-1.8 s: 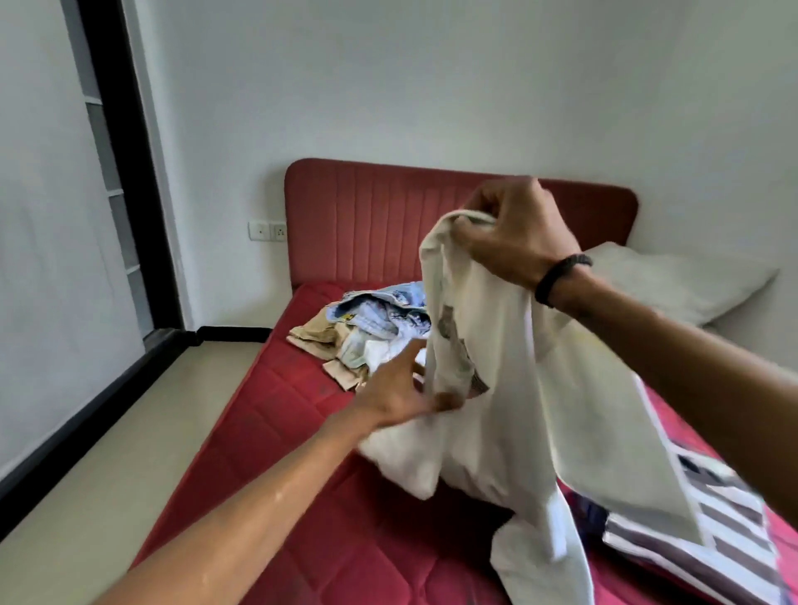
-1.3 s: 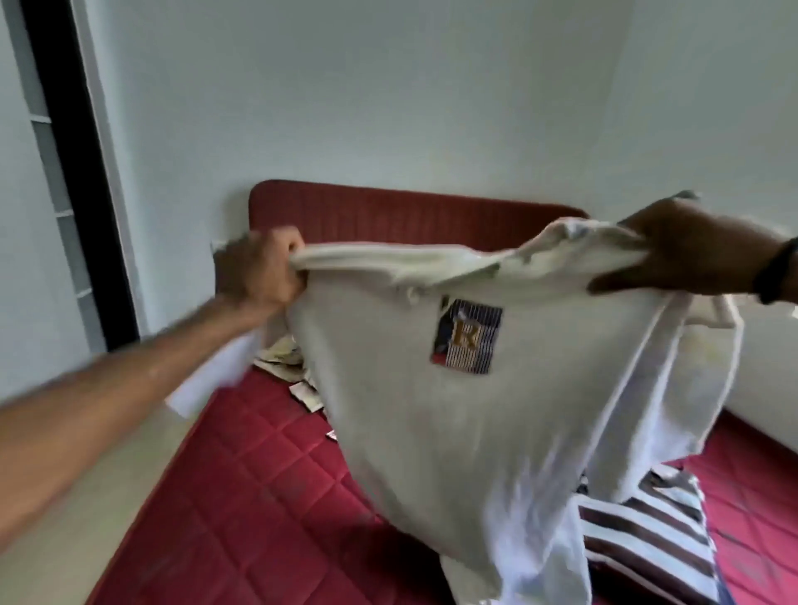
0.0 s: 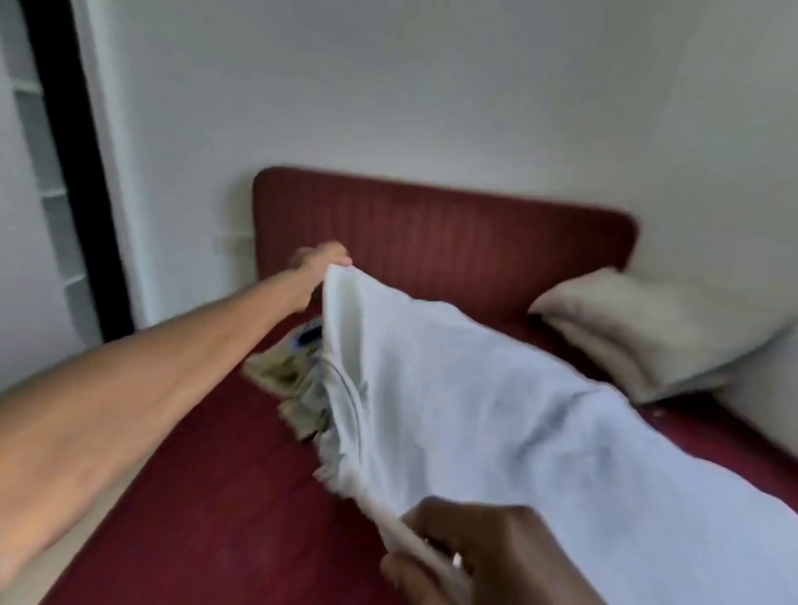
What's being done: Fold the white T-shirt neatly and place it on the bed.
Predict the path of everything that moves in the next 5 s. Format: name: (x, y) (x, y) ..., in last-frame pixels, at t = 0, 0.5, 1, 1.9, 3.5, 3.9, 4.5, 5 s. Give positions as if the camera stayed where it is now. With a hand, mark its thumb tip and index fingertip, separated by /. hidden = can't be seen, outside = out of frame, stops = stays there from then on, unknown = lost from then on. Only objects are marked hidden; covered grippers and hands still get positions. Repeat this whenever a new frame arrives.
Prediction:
white T-shirt: (524, 437) (357, 557) (315, 560) outside (333, 520) (325, 532) (322, 585) (304, 575)
left hand: (345, 260)/(351, 268) (189, 408)/(211, 389) (270, 577)/(277, 536) outside outside outside outside outside/(146, 589)

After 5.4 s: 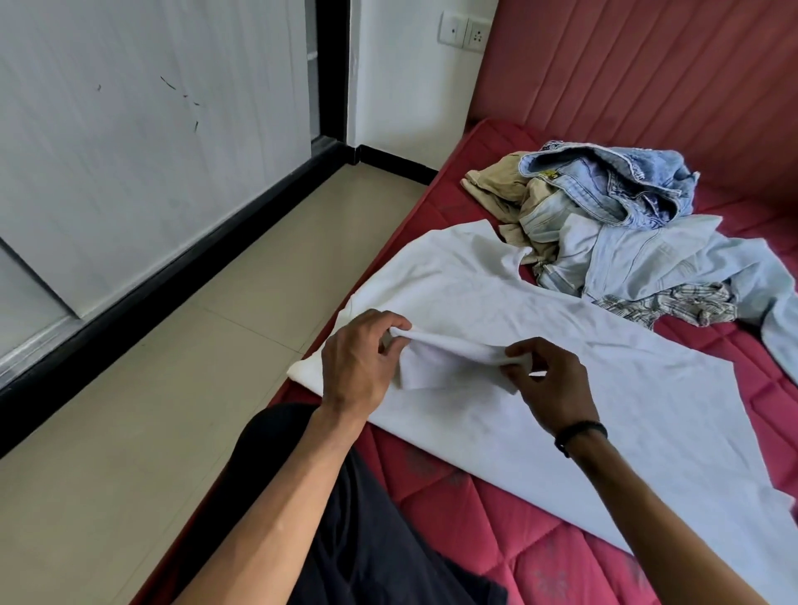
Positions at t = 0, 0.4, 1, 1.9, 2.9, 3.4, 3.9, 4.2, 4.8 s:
white T-shirt: (549, 374) (553, 390) (572, 396) (530, 383) (512, 390) (530, 427) (532, 430) (573, 444) (560, 429)
left hand: (408, 339)/(407, 325) (365, 379)/(386, 383) (457, 383)/(441, 352) (525, 379)/(515, 382) (434, 248)/(425, 243) (324, 365)/(319, 351) (350, 389)/(326, 383) (357, 373)/(345, 378) (394, 340)/(374, 350)
right hand: (510, 371)/(506, 358) (519, 433)/(504, 422) (477, 421)/(479, 379) (741, 475)/(735, 466) (738, 378)/(726, 368) (797, 588)/outside (740, 560)/(692, 513) (482, 412)/(503, 396) (465, 392)/(490, 383)

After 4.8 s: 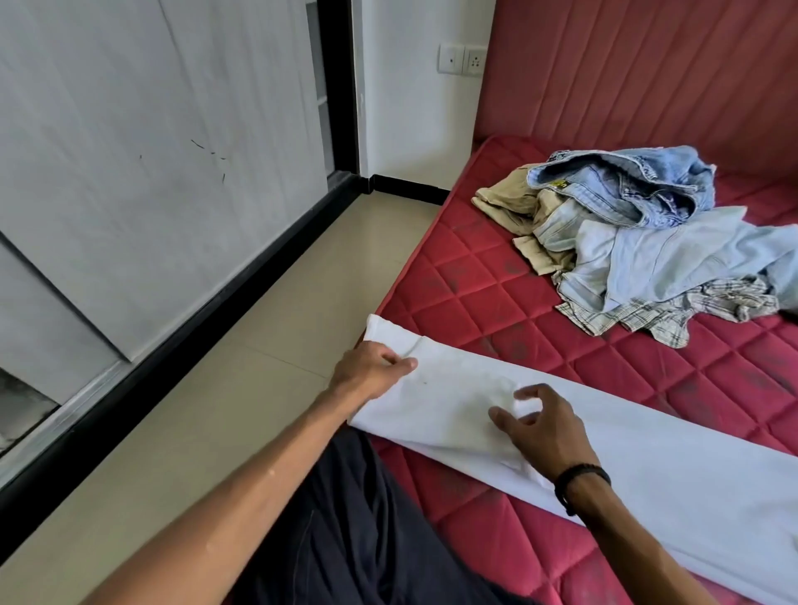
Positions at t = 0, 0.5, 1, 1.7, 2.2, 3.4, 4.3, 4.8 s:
white T-shirt: (592, 443) (601, 452) (607, 461) (558, 451) (554, 445) (508, 422) (518, 430) (509, 428)
left hand: (417, 362)/(398, 373) (435, 363)/(419, 360) (491, 365)/(482, 342) (538, 435)/(496, 383) (712, 557)/(649, 473) (595, 443)/(580, 428) (595, 474)/(598, 411) (632, 470)/(606, 428)
right hand: (491, 409)/(516, 398) (500, 408)/(508, 393) (518, 386)/(527, 390) (772, 529)/outside outside (628, 474)/(644, 425) (627, 512)/(634, 438) (632, 497)/(637, 435)

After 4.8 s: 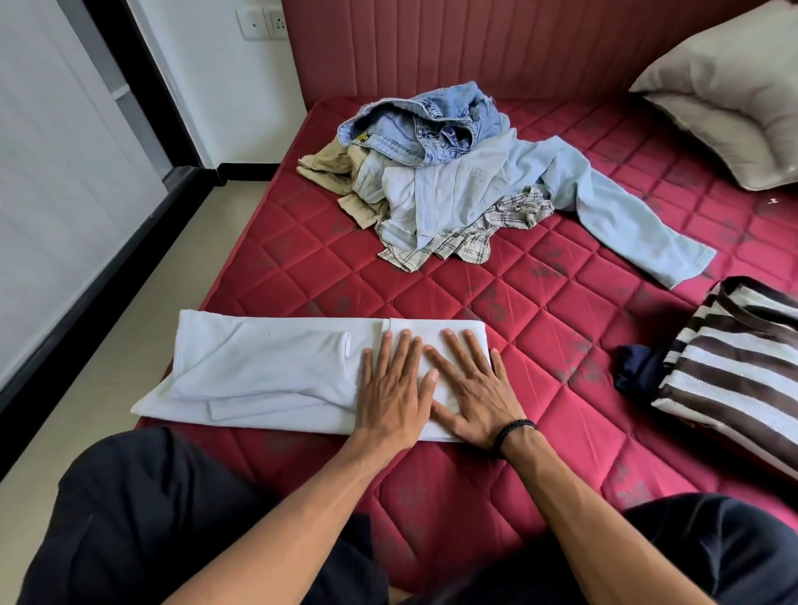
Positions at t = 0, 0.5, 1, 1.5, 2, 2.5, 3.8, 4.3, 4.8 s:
white T-shirt: (324, 374) (320, 371) (300, 365) (246, 359) (255, 358) (253, 365) (411, 427) (410, 427) (431, 420)
left hand: (431, 373)/(416, 346) (416, 389)/(405, 351) (334, 314)/(358, 342) (184, 327)/(191, 328) (240, 339)/(233, 308) (220, 324)/(209, 347) (342, 424)/(316, 449) (335, 411)/(324, 417) (378, 382)/(389, 387)
right hand: (427, 396)/(432, 343) (443, 388)/(465, 349) (367, 354)/(382, 337) (231, 359)/(248, 325) (223, 394)/(242, 347) (245, 365)/(263, 348) (458, 399)/(457, 407) (453, 398)/(471, 408) (463, 400)/(458, 402)

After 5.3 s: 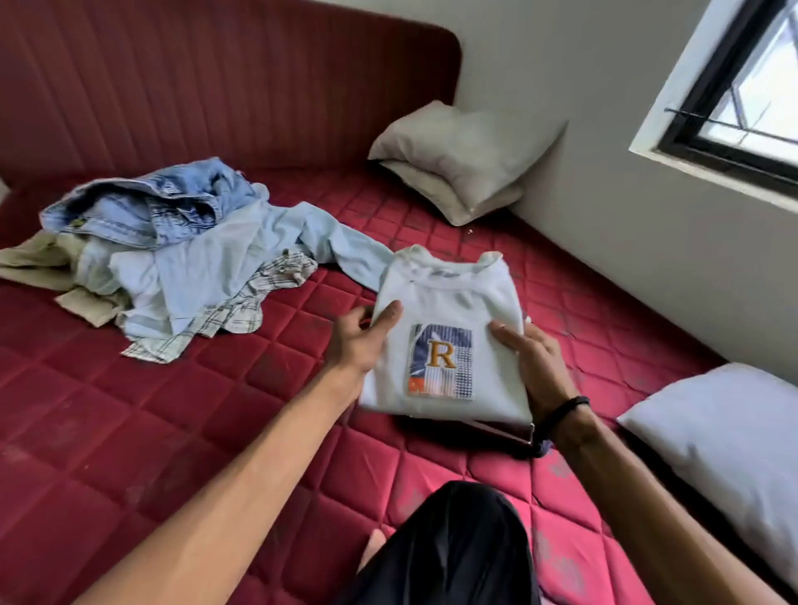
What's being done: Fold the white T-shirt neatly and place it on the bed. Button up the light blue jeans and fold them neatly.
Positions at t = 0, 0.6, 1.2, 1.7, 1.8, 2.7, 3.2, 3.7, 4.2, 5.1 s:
white T-shirt: (445, 339) (482, 362) (481, 353) (462, 349) stops
light blue jeans: (243, 256) (243, 256) (243, 256) (243, 256) (243, 256) (216, 236) (152, 320) outside hidden outside
left hand: (402, 308)/(391, 328) (449, 338)/(438, 355) (360, 409)/(353, 399) (179, 382)/(170, 369) (164, 372)/(157, 360) (139, 276)/(40, 183) outside unknown
right hand: (489, 332)/(483, 329) (521, 358)/(532, 371) (440, 368)/(451, 348) (195, 350)/(192, 343) (169, 330)/(154, 312) outside/(28, 132) outside unknown

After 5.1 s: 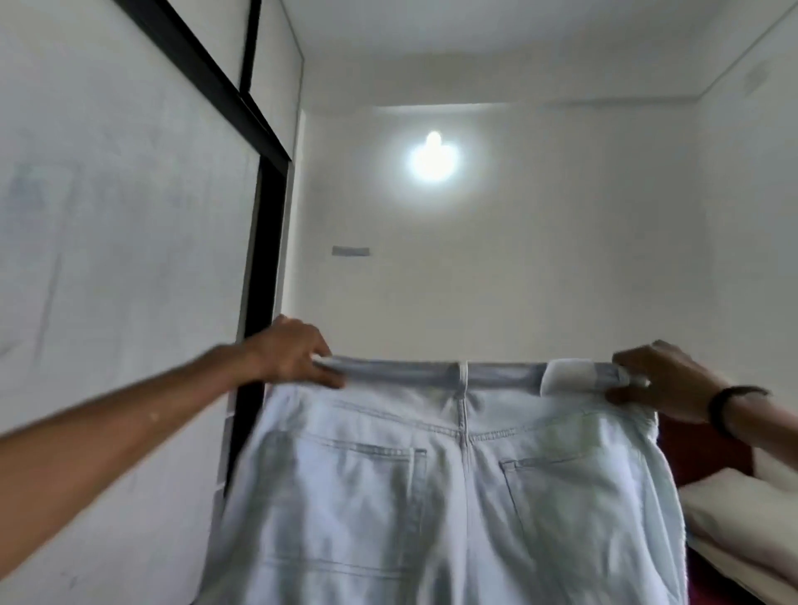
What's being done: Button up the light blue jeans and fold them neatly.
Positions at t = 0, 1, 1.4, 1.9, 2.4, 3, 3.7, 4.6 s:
light blue jeans: (461, 493) outside outside outside outside outside outside outside
left hand: (348, 384)/(304, 377) outside outside outside outside outside outside outside
right hand: (597, 397)/(636, 389) outside outside outside outside outside outside outside

